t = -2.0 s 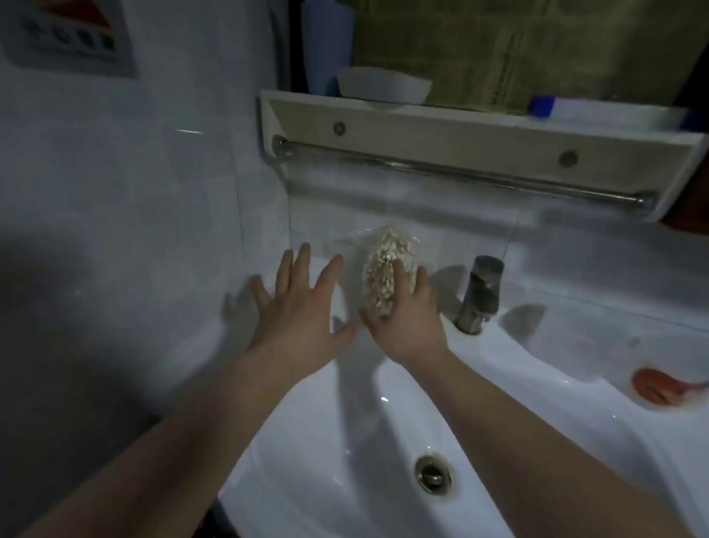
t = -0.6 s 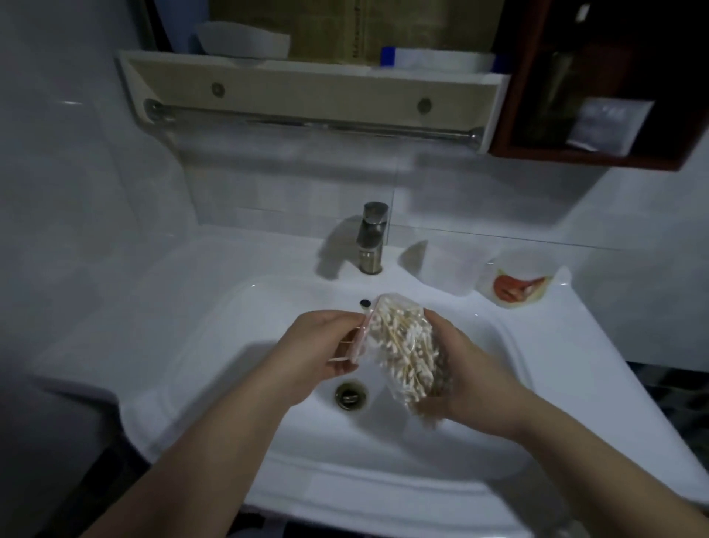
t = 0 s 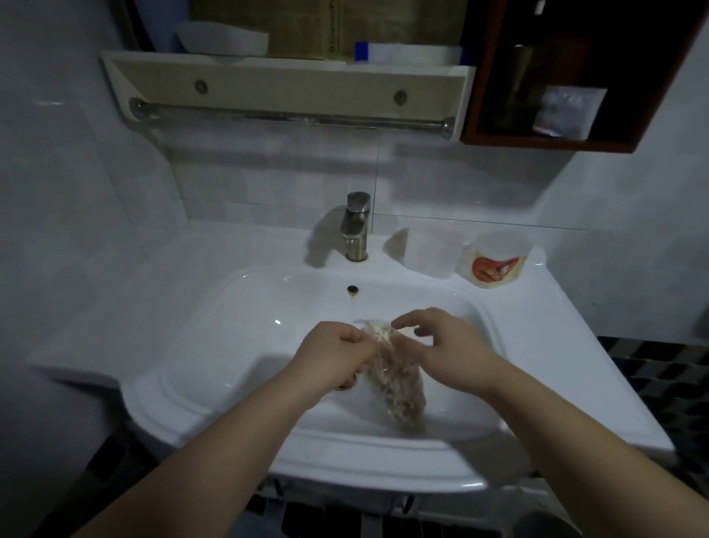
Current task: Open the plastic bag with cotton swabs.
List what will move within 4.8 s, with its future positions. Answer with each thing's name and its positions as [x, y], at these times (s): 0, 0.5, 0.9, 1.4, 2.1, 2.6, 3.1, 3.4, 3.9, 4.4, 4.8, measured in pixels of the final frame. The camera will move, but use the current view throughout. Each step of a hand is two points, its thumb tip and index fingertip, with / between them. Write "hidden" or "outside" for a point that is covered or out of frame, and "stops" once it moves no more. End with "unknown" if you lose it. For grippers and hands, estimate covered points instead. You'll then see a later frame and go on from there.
clear plastic bag of cotton swabs: [397, 377] [404, 389] [404, 391] [337, 378] [348, 369] [370, 346] [365, 345] stops
left hand: [369, 345]/[372, 356] [384, 364]/[380, 374] [398, 374]/[394, 388] [336, 328]/[330, 322] [345, 314]/[332, 328] [366, 307]/[374, 306] [376, 309]/[375, 306] [368, 303]/[369, 306] [363, 304]/[370, 313] [365, 300]/[373, 290] [366, 300]/[368, 299]
right hand: [392, 336]/[388, 325] [385, 348]/[395, 364] [390, 346]/[404, 374] [417, 346]/[414, 357] [356, 312]/[355, 321] [370, 289]/[381, 303] [375, 308]/[377, 316] [369, 313]/[372, 314] [369, 318]/[368, 315] [370, 310]/[373, 319] [364, 310]/[371, 323]

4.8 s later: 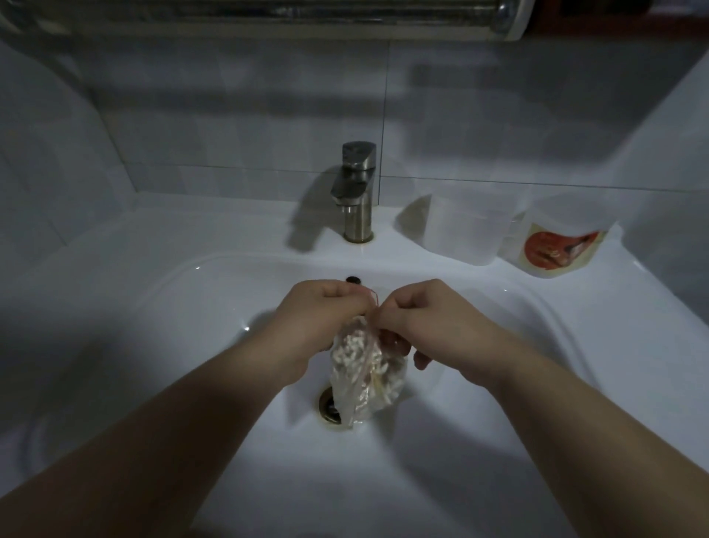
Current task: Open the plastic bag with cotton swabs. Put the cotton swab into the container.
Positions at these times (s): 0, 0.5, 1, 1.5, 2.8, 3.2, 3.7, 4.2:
clear plastic bag of cotton swabs: [368, 368] [369, 360] [370, 359] [368, 361] [429, 362] [446, 376] stops
translucent lidded container with red label: [466, 227] [466, 227] [466, 227] [466, 227] [466, 227] [466, 227] [452, 222] [424, 250]
left hand: [372, 300]/[375, 298] [348, 285]/[354, 273] [347, 288]/[353, 315] [361, 317]/[362, 290] [434, 301]/[440, 292] [426, 259]/[436, 245] [447, 223]/[458, 204] [420, 261]/[400, 218]
right hand: [369, 316]/[381, 337] [389, 305]/[396, 323] [391, 315]/[394, 320] [398, 327]/[383, 302] [519, 321]/[501, 314] [526, 249]/[510, 232] [474, 225]/[481, 195] [428, 243]/[443, 217]

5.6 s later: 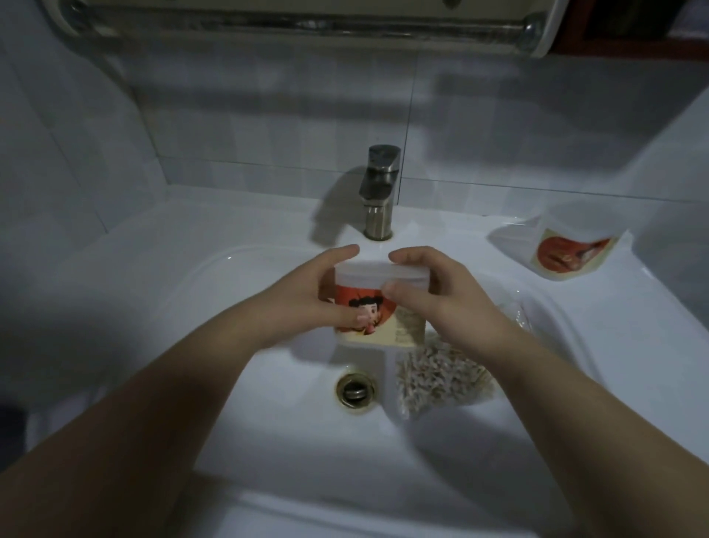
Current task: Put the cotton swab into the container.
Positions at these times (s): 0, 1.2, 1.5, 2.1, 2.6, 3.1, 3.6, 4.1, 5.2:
clear plastic bag of cotton swabs: [452, 372] [452, 372] [452, 372] [452, 372] [452, 372] [452, 372] [452, 372] [452, 369] [422, 362]
translucent lidded container with red label: [379, 304] [338, 351] [345, 361] [347, 370] [348, 366] [347, 364] [345, 374] [343, 387] [343, 387]
left hand: [374, 322]/[362, 246] [330, 380]/[335, 314] [319, 384]/[340, 322] [331, 390]/[338, 324] [324, 389]/[330, 325] [322, 388]/[326, 326] [321, 400]/[331, 325] [368, 324]/[355, 295] [421, 304]/[419, 310]
right hand: [387, 287]/[389, 262] [363, 336]/[372, 314] [361, 347]/[365, 327] [370, 368]/[373, 347] [374, 369]/[366, 360] [374, 362]/[368, 358] [368, 352]/[371, 327] [503, 314]/[496, 301] [426, 316]/[417, 317]

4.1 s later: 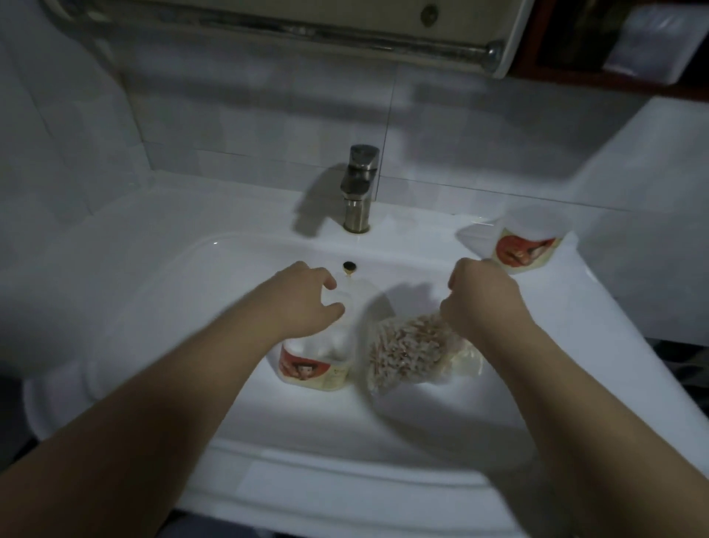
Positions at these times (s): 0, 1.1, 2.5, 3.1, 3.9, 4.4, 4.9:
clear plastic bag of cotton swabs: [419, 349] [390, 341] [396, 328] [395, 334] [397, 330] [399, 333] [396, 326]
bunch of cotton swabs: hidden hidden [418, 269] [416, 289] [414, 279] [407, 269] [375, 263]
left hand: [345, 306]/[334, 281] [392, 288]/[391, 294] [388, 281]/[395, 289] [410, 296]/[404, 290] [403, 279]/[404, 261] [412, 284]/[414, 294] [385, 261]/[401, 272]
right hand: [463, 299]/[458, 289] [397, 299]/[389, 300] [406, 252]/[408, 247] [404, 275]/[406, 275] [398, 276]/[399, 269] [394, 266]/[395, 259] [395, 259]/[396, 277]

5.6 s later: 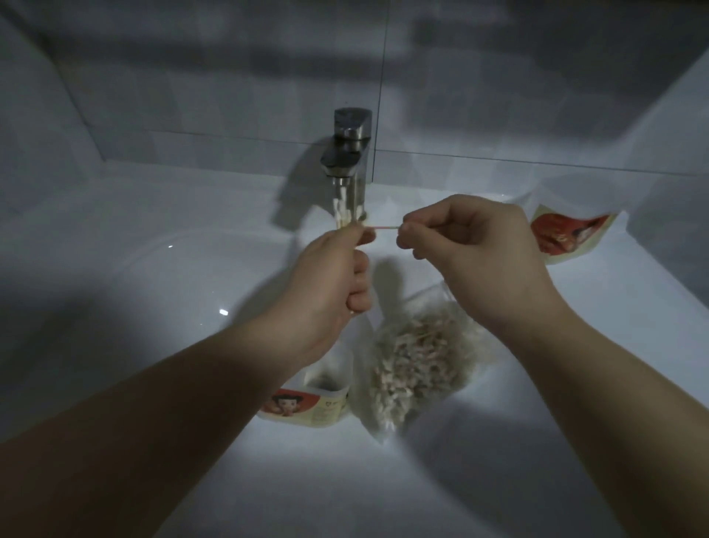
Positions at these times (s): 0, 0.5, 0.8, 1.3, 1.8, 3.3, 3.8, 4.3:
bunch of cotton swabs: [349, 222] [373, 270] [380, 277] [378, 290] [373, 292] [365, 284] [353, 269] [352, 249]
left hand: [359, 227]/[373, 239] [386, 251]/[406, 260] [389, 265]/[414, 272] [385, 269]/[404, 279] [388, 273]/[413, 276] [388, 298]/[374, 278] [376, 275]/[352, 288] [379, 230]/[395, 252]
right hand: [403, 225]/[405, 227] [364, 340]/[369, 206] [366, 344]/[364, 201] [361, 341]/[355, 222] [358, 338]/[350, 234] [402, 302]/[399, 303] [408, 270]/[410, 278] [393, 273]/[396, 282]

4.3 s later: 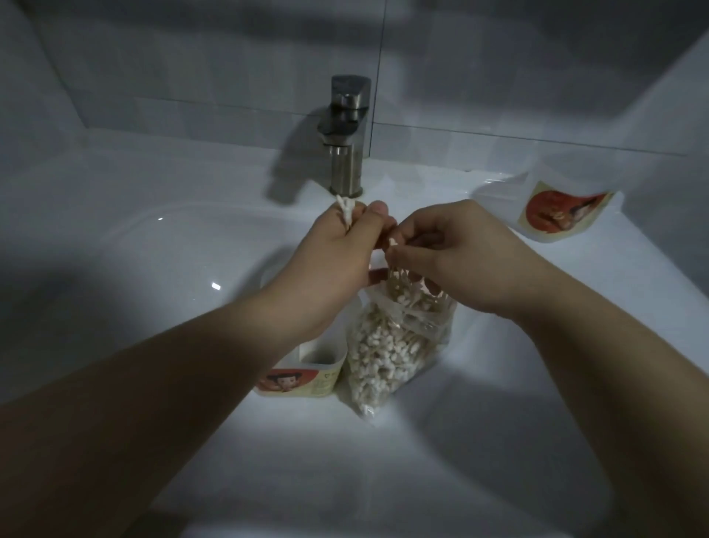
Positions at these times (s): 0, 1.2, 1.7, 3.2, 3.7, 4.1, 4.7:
bunch of cotton swabs: [349, 222] [323, 212] [367, 255] [346, 224] [355, 224] [305, 211] [353, 224]
left hand: [377, 203]/[392, 225] [346, 206]/[348, 205] [384, 243]/[391, 267] [374, 220]/[382, 226] [372, 220]/[391, 223] [316, 202]/[332, 194] [378, 207]/[392, 218]
right hand: [390, 247]/[393, 256] [389, 293]/[379, 277] [397, 246]/[396, 233] [375, 270]/[385, 286] [374, 277]/[410, 294] [377, 272]/[395, 294] [378, 270]/[391, 287]

